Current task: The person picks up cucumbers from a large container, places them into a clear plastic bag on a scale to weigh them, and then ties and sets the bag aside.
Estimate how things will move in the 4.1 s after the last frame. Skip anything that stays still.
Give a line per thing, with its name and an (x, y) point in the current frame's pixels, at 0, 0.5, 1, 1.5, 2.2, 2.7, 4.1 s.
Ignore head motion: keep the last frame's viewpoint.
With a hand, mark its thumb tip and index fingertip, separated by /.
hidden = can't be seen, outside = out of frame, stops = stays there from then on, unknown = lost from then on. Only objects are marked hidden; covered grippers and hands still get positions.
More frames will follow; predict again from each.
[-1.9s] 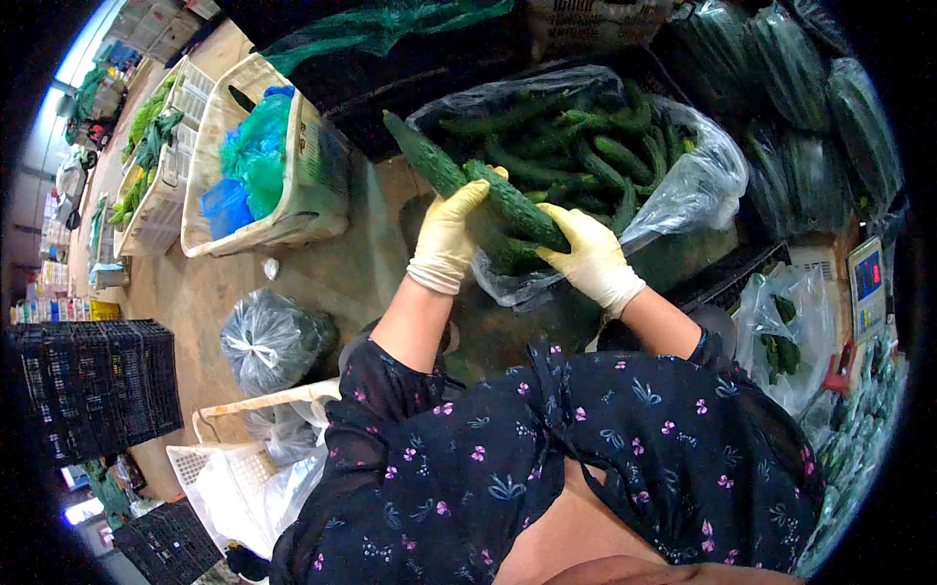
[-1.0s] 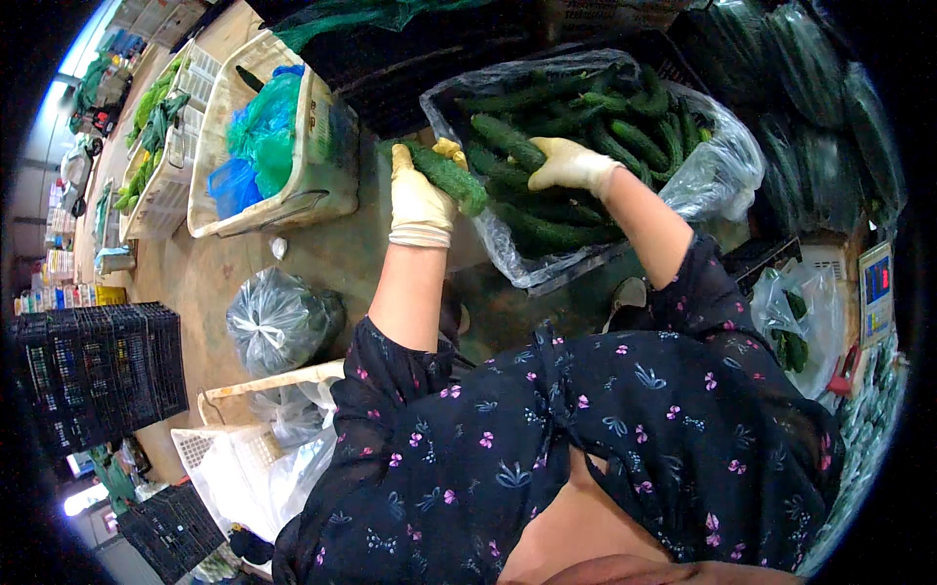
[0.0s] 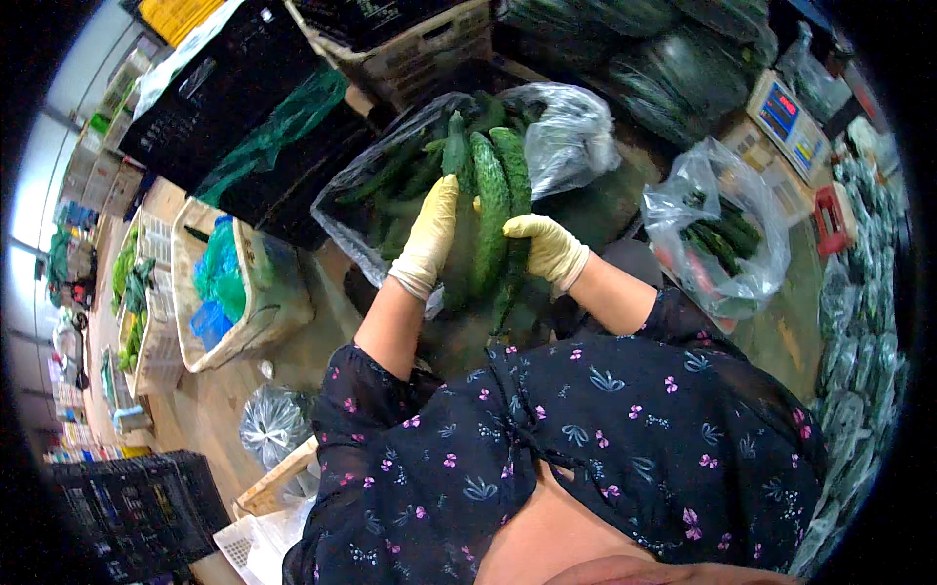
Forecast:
clear plastic bag of cucumbers: (717, 234) (717, 234) (717, 234) (722, 222) (715, 212) (668, 236) (668, 236)
bunch of green cucumbers: (480, 212) (709, 194) (745, 222) (753, 201) (683, 186) hidden hidden
green cucumber: (517, 205) (737, 211) (753, 237) (763, 212) hidden hidden hidden
left hand: (448, 175)/(479, 186) (647, 117)/(649, 133) (659, 211)/(651, 169) (691, 139)/(703, 144) (653, 127)/(659, 140) (352, 221)/(362, 218) (380, 192)/(402, 185)
right hand: (511, 226)/(474, 206) (731, 217)/(707, 174) (740, 222)/(745, 210) (729, 214)/(743, 201) (705, 197)/(711, 175) (713, 161)/(708, 139) (471, 186)/(436, 178)

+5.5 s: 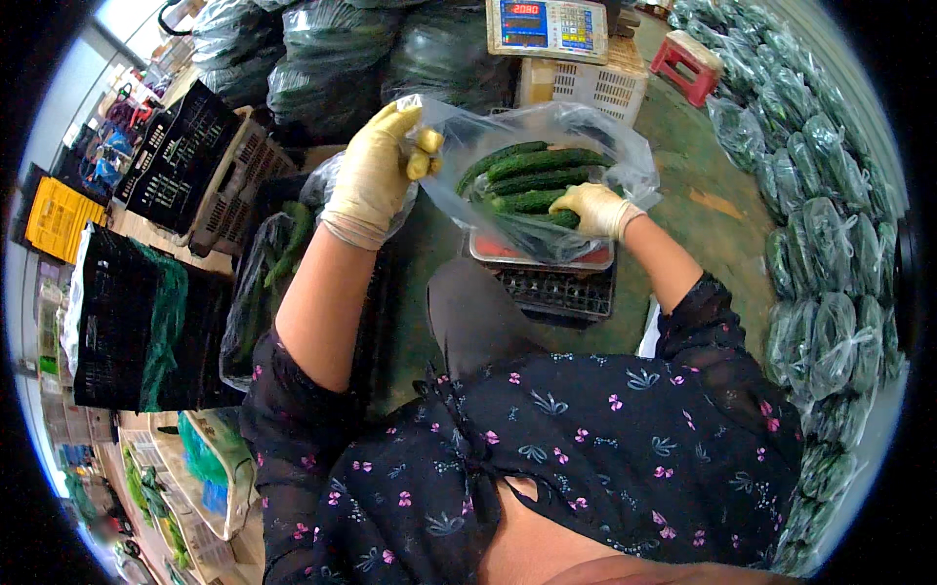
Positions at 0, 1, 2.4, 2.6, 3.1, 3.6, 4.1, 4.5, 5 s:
clear plastic bag of cucumbers: (539, 183) (445, 191) stops
bunch of green cucumbers: hidden hidden (246, 370) (247, 385) (251, 383) (279, 364) (316, 347) (334, 307) (379, 231)
long curved cucumber: hidden hidden hidden hidden (336, 335) (305, 238) (311, 250) (319, 285) (389, 222)
left hand: (404, 105)/(422, 110) (216, 390)/(225, 379) (211, 392)/(218, 357) (204, 404)/(207, 379) (215, 395)/(221, 377) (224, 375)/(246, 344) (249, 356)/(279, 324) (277, 309)/(324, 277) (390, 291)/(369, 250)
right hand: (582, 232)/(557, 206) (336, 305)/(317, 298) (291, 348)/(303, 349) (362, 293)/(357, 297) (335, 305)/(338, 292) (315, 221)/(315, 261) (347, 291)/(333, 273) (341, 344)/(325, 319) (370, 261)/(365, 245)

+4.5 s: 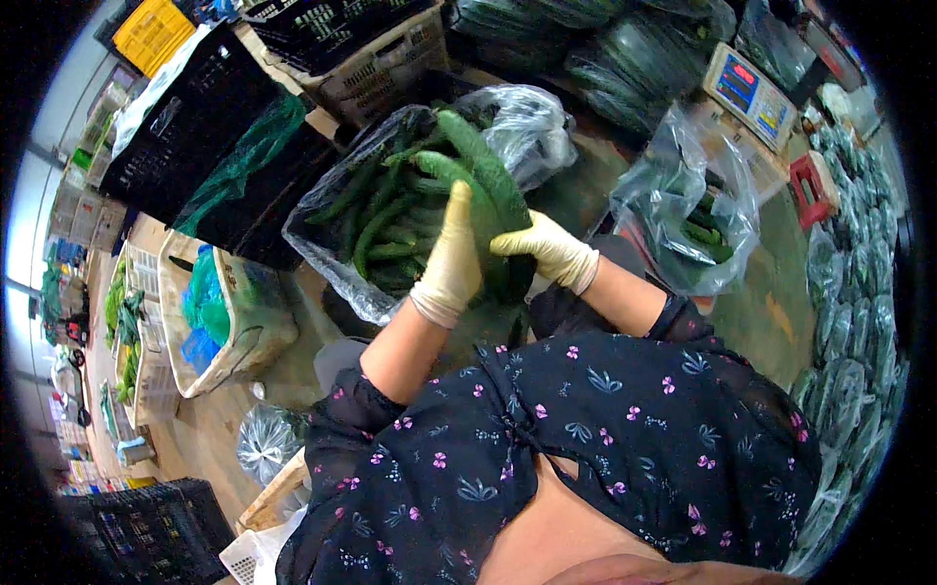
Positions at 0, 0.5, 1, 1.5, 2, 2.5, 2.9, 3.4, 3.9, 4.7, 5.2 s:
clear plastic bag of cucumbers: (688, 212) (688, 212) (688, 212) (692, 212) (692, 209) (716, 211) (703, 216) (712, 197) (679, 204) stops
bunch of green cucumbers: (476, 212) (562, 171) (599, 173) (795, 216) (724, 182) (666, 198) (684, 231) hidden hidden hidden hidden
long curved cucumber: (498, 183) (605, 169) (642, 170) (820, 233) (747, 183) hidden hidden hidden hidden hidden hidden
left hand: (452, 179)/(502, 179) (569, 225)/(564, 180) (489, 163)/(552, 185) (689, 186)/(699, 146) (662, 123)/(679, 129) (668, 86)/(693, 101) (660, 71)/(691, 93) (671, 41)/(684, 67) (631, 100)/(643, 118) (281, 238)/(299, 226) (285, 235)/(303, 224)
right hand: (494, 247)/(478, 218) (574, 189)/(570, 174) (617, 199)/(600, 177) (789, 214)/(799, 203) (720, 226)/(752, 188) (700, 216)/(685, 183) (753, 246)/(755, 233) (782, 221)/(791, 208) (724, 207)/(720, 175) (433, 245)/(407, 230) (427, 247)/(387, 235)

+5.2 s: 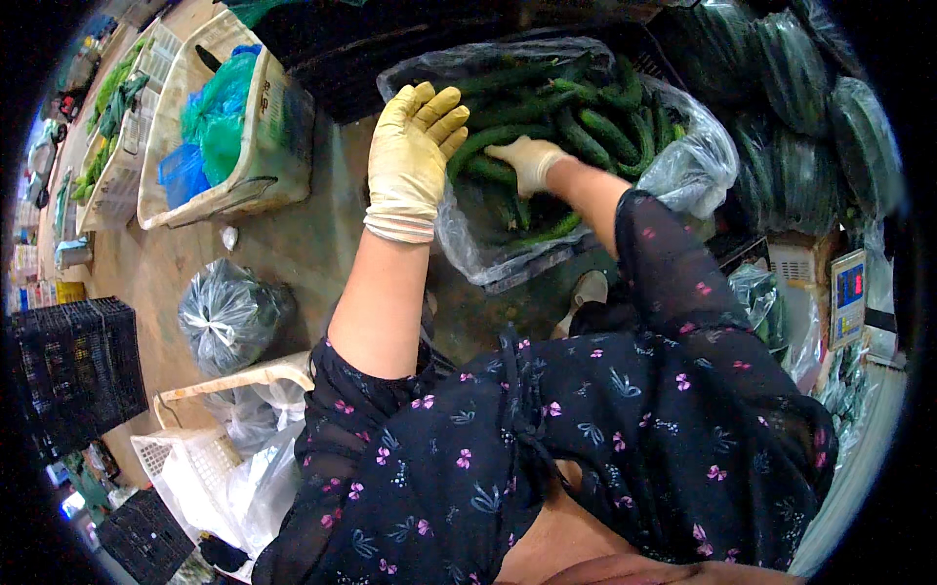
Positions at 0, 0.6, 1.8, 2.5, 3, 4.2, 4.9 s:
clear plastic bag of cucumbers: (769, 314) (769, 314) (769, 314) (769, 314) (757, 358) (794, 369) (783, 350)
pair of long cucumbers: hidden (651, 196) (634, 199) (865, 452) (830, 440) (784, 345) (762, 316)
left hand: (404, 89)/(433, 89) (507, 117)/(526, 128) (586, 168)/(610, 169) (709, 284)/(712, 262) (777, 318)/(767, 318) (828, 248)/(831, 262) (803, 234)/(808, 241)
right hand: (529, 192)/(489, 149) (677, 208)/(627, 179) (605, 215)/(589, 170) (857, 400)/(862, 361) (790, 386)/(807, 380) (754, 331)/(761, 302) (745, 307)/(755, 287)

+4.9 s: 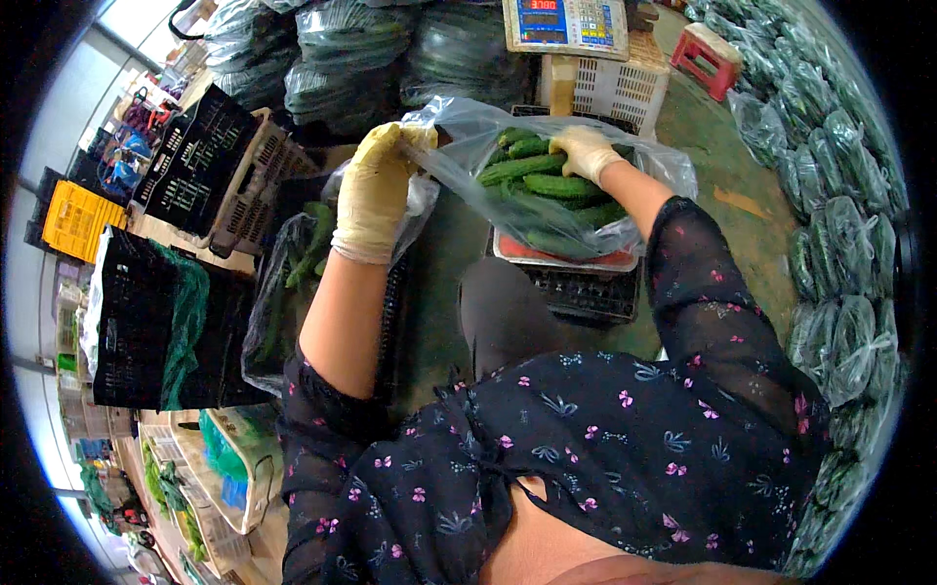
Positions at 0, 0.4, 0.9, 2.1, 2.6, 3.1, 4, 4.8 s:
clear plastic bag of cucumbers: (549, 183) (560, 181) (564, 168) (564, 168) (564, 168) (564, 168) (551, 177) (566, 185)
pair of long cucumbers: (545, 175) (563, 170) (563, 170) hidden hidden hidden hidden hidden
pair of cucumbers, one curved: hidden hidden hidden hidden (197, 327) (220, 345) (555, 162) (561, 166)
left hand: (392, 145)/(412, 130) (407, 160)/(421, 152) (393, 194)/(409, 189) (239, 400)/(246, 383) (259, 351)/(272, 333) (369, 314)/(379, 289) (440, 122)/(462, 115) (441, 158)/(459, 142)
right hand: (567, 170)/(552, 148) (624, 139)/(627, 120) (493, 289)/(466, 262) (338, 325)/(326, 324) (270, 266)/(263, 256) (360, 252)/(310, 221) (572, 163)/(555, 144) (645, 157)/(649, 136)

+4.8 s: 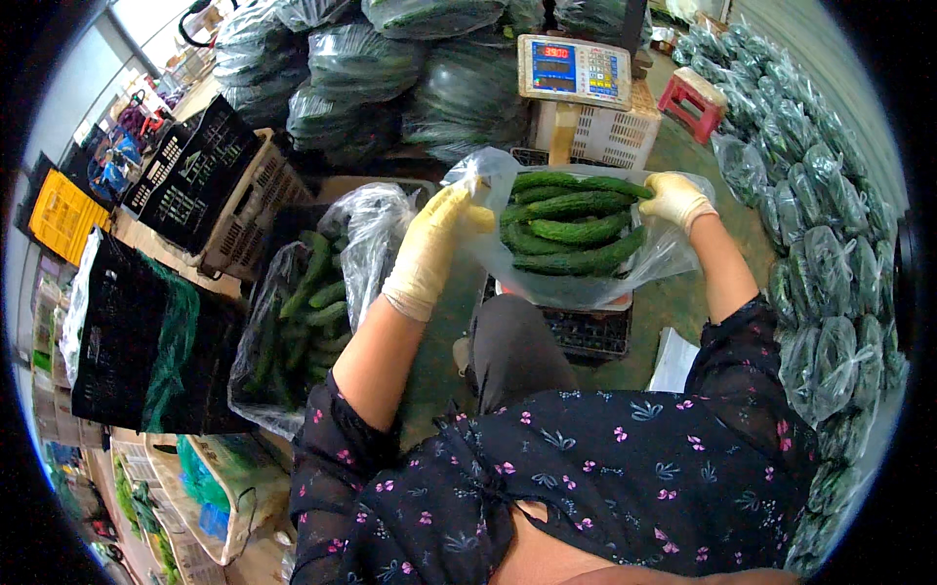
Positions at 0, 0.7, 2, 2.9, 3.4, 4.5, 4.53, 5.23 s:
clear plastic bag of cucumbers: (574, 230) (605, 221) (605, 221) (605, 221) (605, 221) (570, 229) (571, 229) (580, 232)
pair of dark green cucumbers: hidden hidden (292, 335) (340, 385) (496, 274) (554, 223) (554, 222) (553, 214)
left hand: (465, 197)/(480, 182) (216, 425)/(223, 409) (318, 363)/(306, 346) (311, 396)/(326, 338) (369, 265)/(445, 223) (445, 141)/(472, 152) (437, 143)/(467, 152) (445, 136)/(500, 145)
right hand: (646, 204)/(650, 183) (325, 373)/(310, 357) (293, 358)/(272, 343) (400, 356)/(360, 349) (540, 260)/(459, 247) (600, 266)/(585, 229) (604, 264)/(589, 230) (597, 217)/(586, 191)

